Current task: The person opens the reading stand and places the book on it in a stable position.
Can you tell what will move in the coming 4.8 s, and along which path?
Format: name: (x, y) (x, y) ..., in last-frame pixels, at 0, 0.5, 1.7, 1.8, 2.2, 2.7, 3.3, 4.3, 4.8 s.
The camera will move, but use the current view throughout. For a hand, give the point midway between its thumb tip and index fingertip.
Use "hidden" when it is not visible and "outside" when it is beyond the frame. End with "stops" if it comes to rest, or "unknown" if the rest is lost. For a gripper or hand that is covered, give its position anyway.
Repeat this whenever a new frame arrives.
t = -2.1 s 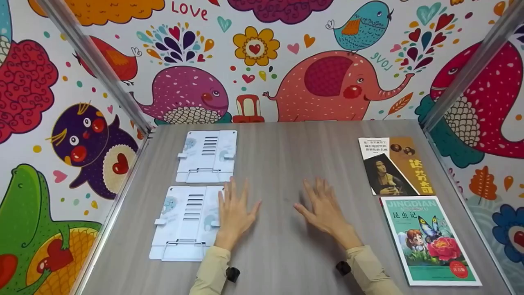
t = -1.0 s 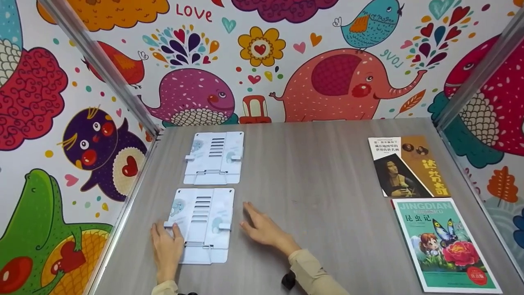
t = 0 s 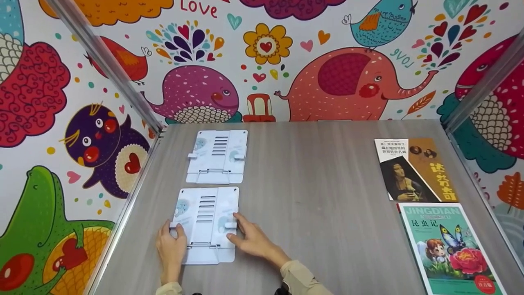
white folding metal reading stand: (204, 224) (217, 224) (265, 216) (270, 216) (284, 214) (300, 211) (309, 209) stops
left hand: (173, 227) (184, 228) (233, 220) (237, 219) (253, 218) (270, 214) (278, 212) (276, 194) (277, 195)
right hand: (230, 228) (242, 225) (292, 216) (297, 215) (313, 213) (329, 212) (339, 211) (340, 232) (333, 242)

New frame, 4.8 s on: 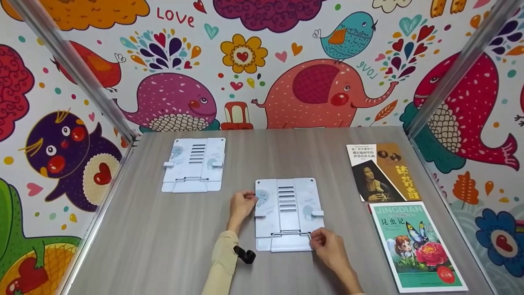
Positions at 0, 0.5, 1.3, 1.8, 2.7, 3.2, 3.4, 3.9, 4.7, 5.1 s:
right hand: (311, 244) (310, 242) (311, 244) (311, 245) (312, 245) (311, 245) (311, 245) (312, 244) (324, 207) (322, 204)

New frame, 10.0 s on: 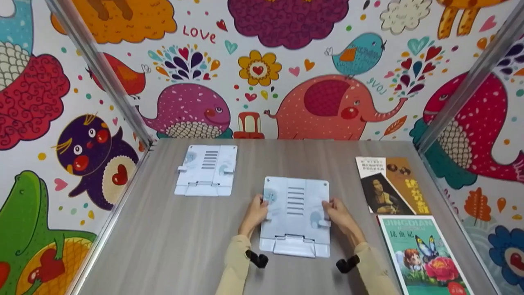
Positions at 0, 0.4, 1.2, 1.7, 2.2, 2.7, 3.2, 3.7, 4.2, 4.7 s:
white folding metal reading stand: (296, 216) (296, 215) (297, 219) (298, 222) (298, 226) (298, 228) (299, 233) (299, 233) (299, 228) (300, 226)
left hand: (266, 204) (265, 206) (261, 210) (260, 215) (260, 222) (260, 226) (259, 232) (259, 233) (260, 219) (266, 204)
right hand: (325, 207) (327, 206) (332, 210) (336, 212) (340, 216) (341, 222) (343, 230) (344, 232) (344, 235) (340, 243)

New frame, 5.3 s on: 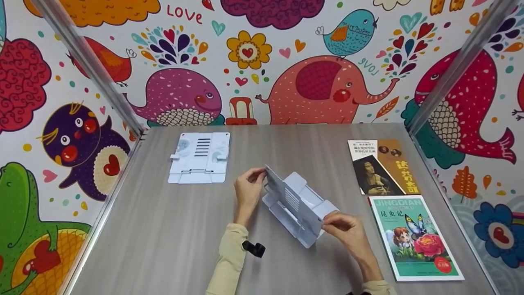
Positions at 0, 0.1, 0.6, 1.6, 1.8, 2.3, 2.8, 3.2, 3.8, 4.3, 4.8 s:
white folding metal reading stand: (292, 206) (291, 206) (288, 205) (283, 202) (284, 203) (285, 204) (287, 204) (293, 204) (303, 203) stops
left hand: (264, 175) (265, 173) (270, 164) (280, 165) (281, 166) (281, 170) (285, 170) (295, 169) (310, 169) (316, 171) (315, 170)
right hand: (323, 229) (321, 230) (308, 232) (291, 232) (294, 232) (312, 221) (310, 221) (314, 219) (317, 219) stops

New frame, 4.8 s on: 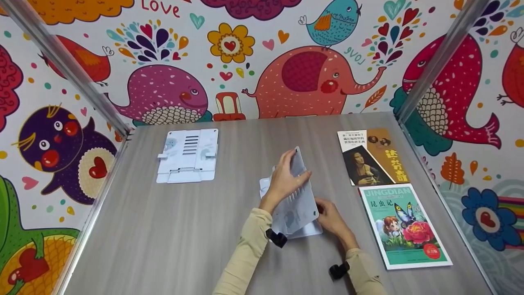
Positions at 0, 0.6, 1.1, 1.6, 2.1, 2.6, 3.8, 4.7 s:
white folding metal reading stand: (295, 197) (293, 197) (292, 196) (291, 196) (291, 196) (291, 196) (289, 192) (288, 186)
left hand: (303, 164) (300, 165) (292, 161) (278, 165) (277, 168) (278, 169) (263, 175) (255, 185)
right hand: (309, 212) (309, 213) (311, 213) (304, 229) (300, 229) (301, 232) (319, 214) (326, 189)

